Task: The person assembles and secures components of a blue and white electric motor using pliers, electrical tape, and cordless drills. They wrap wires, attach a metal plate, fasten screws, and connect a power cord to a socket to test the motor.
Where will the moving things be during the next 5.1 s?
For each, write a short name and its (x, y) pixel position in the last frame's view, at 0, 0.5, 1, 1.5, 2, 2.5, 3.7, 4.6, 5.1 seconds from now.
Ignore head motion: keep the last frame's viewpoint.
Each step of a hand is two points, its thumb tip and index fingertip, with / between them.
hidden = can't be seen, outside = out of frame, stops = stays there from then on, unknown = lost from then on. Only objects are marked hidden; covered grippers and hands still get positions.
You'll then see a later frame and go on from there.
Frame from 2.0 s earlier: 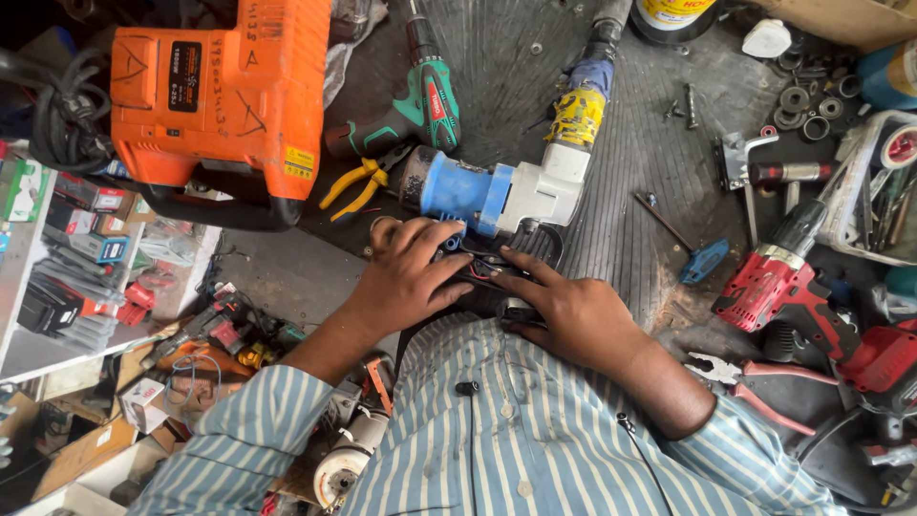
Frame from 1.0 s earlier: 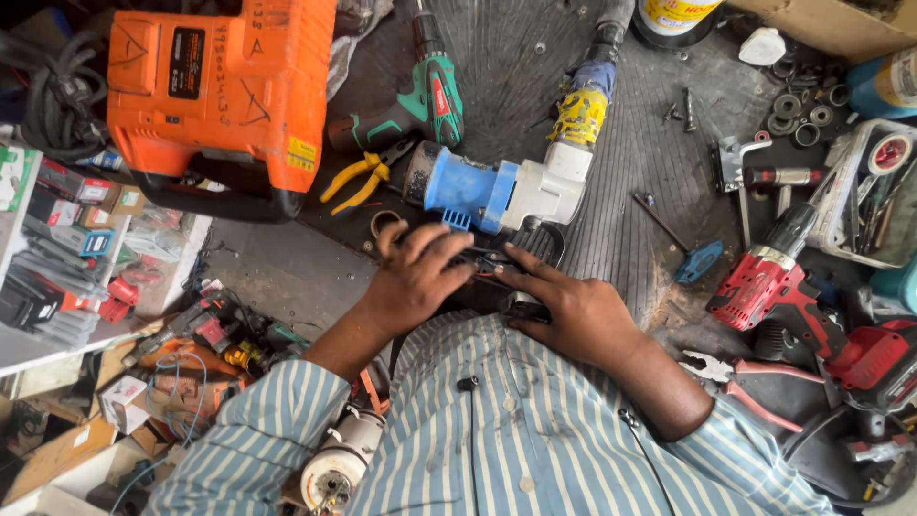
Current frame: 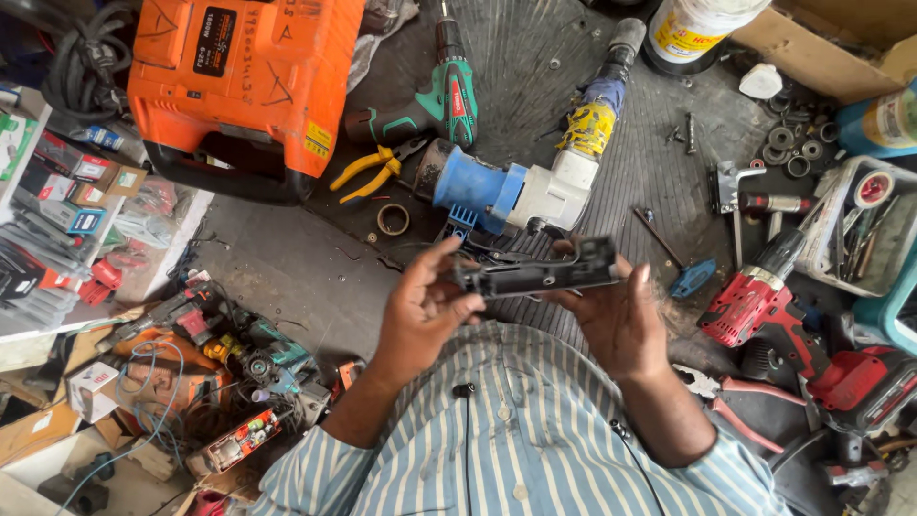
black plastic handle cover: (536, 272) (483, 270) (525, 245) (507, 270) (489, 262) (490, 265) (493, 278) (501, 269) (462, 236)
left hand: (477, 303)/(462, 246) (463, 262)/(409, 197) (525, 284)/(494, 164) (470, 289)/(500, 235) (453, 273)/(429, 209) (458, 273)/(433, 235) (463, 257)/(431, 240) (492, 263)/(482, 226) (528, 269)/(535, 262)
right hand: (647, 264)/(578, 239) (517, 337)/(525, 301) (558, 253)/(562, 236) (546, 304)/(563, 268) (528, 308)/(534, 259) (531, 308)/(537, 267) (544, 307)/(577, 272) (639, 239)/(653, 229) (687, 128)/(684, 111)

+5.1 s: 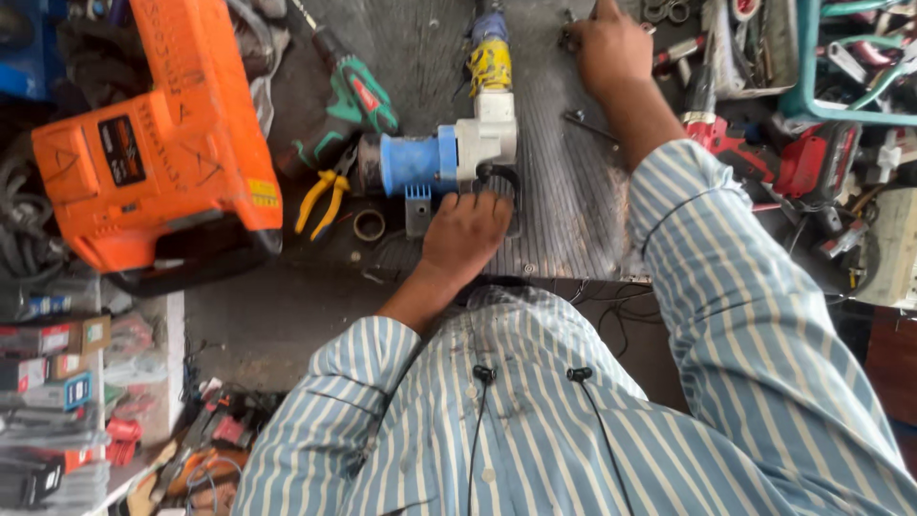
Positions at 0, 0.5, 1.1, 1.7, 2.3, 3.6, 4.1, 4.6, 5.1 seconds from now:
blue and white electric motor tool: (458, 153) (443, 151) (435, 156) stops
black plastic handle cover: (424, 218) (409, 219) (400, 224) stops
red cordless drill: (712, 140) (712, 140) (712, 140) (712, 140) (712, 140) (670, 208) stops
left hand: (495, 217)/(498, 207) (490, 220)/(489, 213) (478, 223)/(484, 205) (477, 224)/(481, 206) (478, 217)/(480, 204) (525, 218)/(483, 203) (515, 214)/(487, 206) (513, 213)/(486, 206) (505, 220)/(489, 201)
right hand: (565, 26)/(555, 13) (558, 29)/(549, 20) (513, 219)/(506, 218) (507, 221)/(503, 215) (495, 210)/(499, 212) (668, 234)/(620, 227) (658, 248)/(614, 246) (654, 243)/(625, 240) (653, 242)/(648, 249)

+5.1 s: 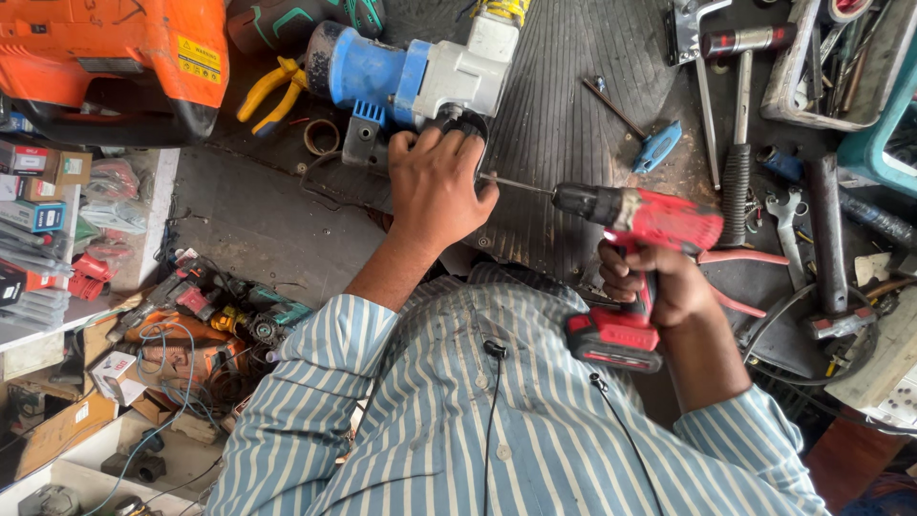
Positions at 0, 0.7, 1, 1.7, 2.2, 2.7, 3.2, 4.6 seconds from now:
blue and white electric motor tool: (430, 79) (424, 81) (424, 78) (438, 76) (451, 84) (494, 85) (512, 88) (532, 94)
black plastic handle cover: (371, 146) (367, 148) (369, 145) (377, 144) (430, 167) (462, 181) (471, 182) (499, 186)
red cordless drill: (659, 226) (784, 222) (732, 175) (683, 191) stops
long metal bolt: outside outside outside outside outside (582, 197) (534, 211) (527, 195)
gray power cord: (314, 183) hidden hidden hidden hidden hidden (442, 226) (424, 228)
left hand: (488, 179)/(475, 151) (482, 172)/(470, 153) (483, 171)/(471, 150) (497, 182)/(477, 145) (387, 153)/(360, 153) (477, 211)/(432, 205) (459, 236)/(456, 237) (467, 178)/(474, 171)
right hand: (640, 255)/(632, 261) (736, 269)/(728, 225) (723, 214)/(786, 126) outside outside (603, 218)/(597, 191) (554, 222)/(546, 208) (539, 201)/(545, 190)

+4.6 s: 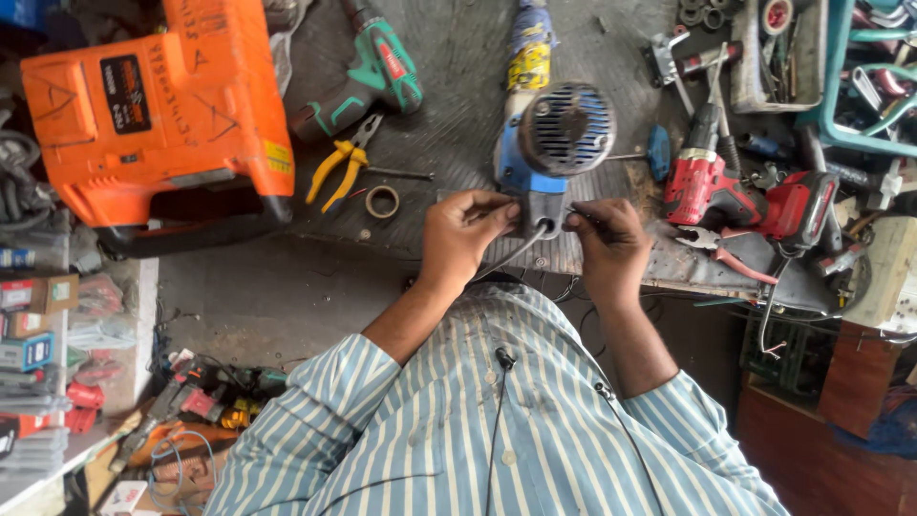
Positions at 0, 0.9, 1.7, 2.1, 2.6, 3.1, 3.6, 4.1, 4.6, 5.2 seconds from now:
blue and white electric motor tool: (552, 132) (525, 134) (532, 136) (548, 138) (548, 136) stops
black plastic handle cover: (542, 212) (521, 217) (524, 223) (539, 218) stops
green cordless drill: (381, 69) (381, 69) (381, 69) (381, 69) (381, 69) (381, 69) (381, 69) (381, 69) (381, 69) outside
yellow-handled pliers: (347, 159) (347, 159) (347, 159) (347, 159) (347, 159) (347, 159) (347, 159) (341, 158) (388, 173) (400, 172)
long metal bolt: (570, 214) (543, 214) hidden hidden hidden hidden hidden hidden hidden hidden
left hand: (510, 211)/(511, 205) (482, 224)/(474, 210) (490, 226)/(484, 212) (508, 224)/(504, 210) (504, 219)/(498, 207) (504, 213)/(502, 202) (505, 223)/(496, 202) (346, 195)/(308, 147) (411, 172)/(344, 145) (407, 158)/(383, 158)
right hand: (572, 218)/(576, 208) (548, 226)/(545, 211) (541, 219)/(545, 219) (555, 220)/(561, 212) (557, 216)/(560, 208) (559, 211)/(560, 204) (559, 197)/(564, 224) (644, 129)/(614, 161) (339, 107)/(309, 64) outside

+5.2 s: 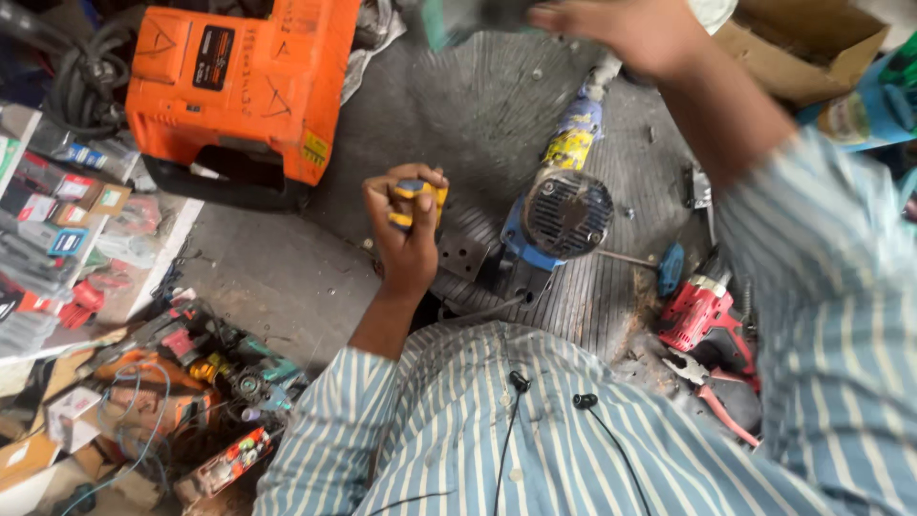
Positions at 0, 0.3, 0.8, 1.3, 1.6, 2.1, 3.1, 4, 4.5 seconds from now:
green cordless drill: (473, 17) (834, 147) (758, 360) (705, 356) (691, 356) (711, 355) (671, 251) stops
yellow-handled pliers: (415, 201) (479, 247) (504, 278) (494, 272) (491, 280) (465, 265) (406, 156) (419, 161) (419, 161)
small metal screw: (651, 133) (651, 133) (651, 133) (651, 133) (651, 133) (651, 133) (656, 141) (537, 317) (529, 310)
left hand: (429, 191)/(409, 184) (490, 267)/(470, 234) (525, 287)/(518, 232) (513, 275)/(510, 235) (514, 289)/(508, 245) (475, 271)/(465, 222) (490, 184)/(497, 153) (517, 314)/(493, 273) (514, 312)/(490, 257)
right hand: (540, 20)/(513, 5) (799, 190)/(778, 159) (728, 385)/(703, 340) (678, 387)/(657, 347) (664, 382)/(648, 367) (686, 394)/(658, 323) (656, 147)/(649, 131) (545, 321)/(538, 314) (533, 305)/(526, 302)

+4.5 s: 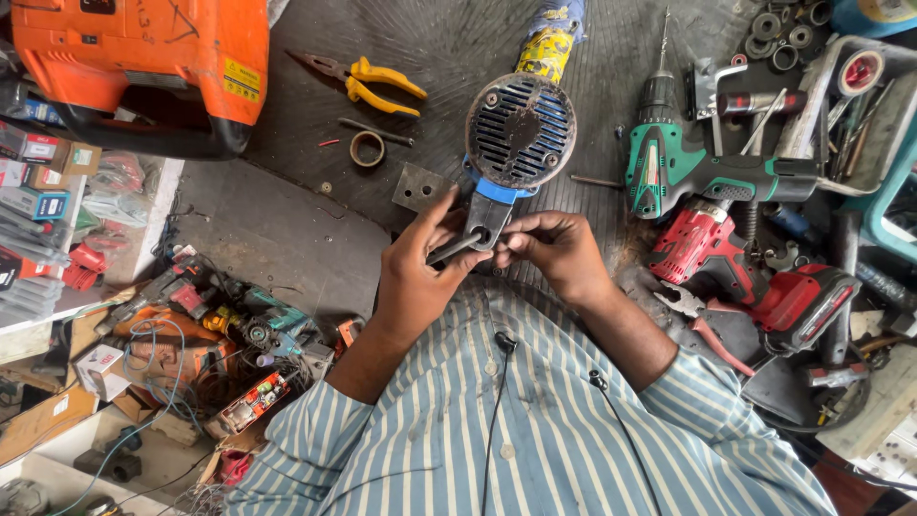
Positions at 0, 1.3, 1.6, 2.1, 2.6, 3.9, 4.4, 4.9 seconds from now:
blue and white electric motor tool: (521, 132) (530, 128) (526, 115) (517, 112) (512, 115) (497, 111) (512, 127) (500, 146)
black plastic handle cover: (486, 222) (494, 219) (490, 213) (485, 211) (484, 213) (469, 205) (496, 212) (485, 217)
green cordless drill: (662, 168) (671, 168) (730, 313) (677, 302) (670, 296) (663, 297) (702, 172) (623, 111)
gray power cord: (451, 249) (442, 269) stops
left hand: (484, 249)/(452, 189) (472, 321)/(463, 300) (498, 267)/(455, 204) (525, 239)/(457, 161) (521, 239)/(456, 156) (499, 221)/(452, 147) (484, 205)/(426, 146) (420, 265)/(412, 236)
right hand: (511, 240)/(504, 237) (673, 223)/(699, 132) (685, 337)/(669, 289) (652, 330)/(634, 301) (644, 325)/(626, 301) (641, 332)/(621, 293) (695, 226)/(737, 135) (617, 206)/(626, 173)

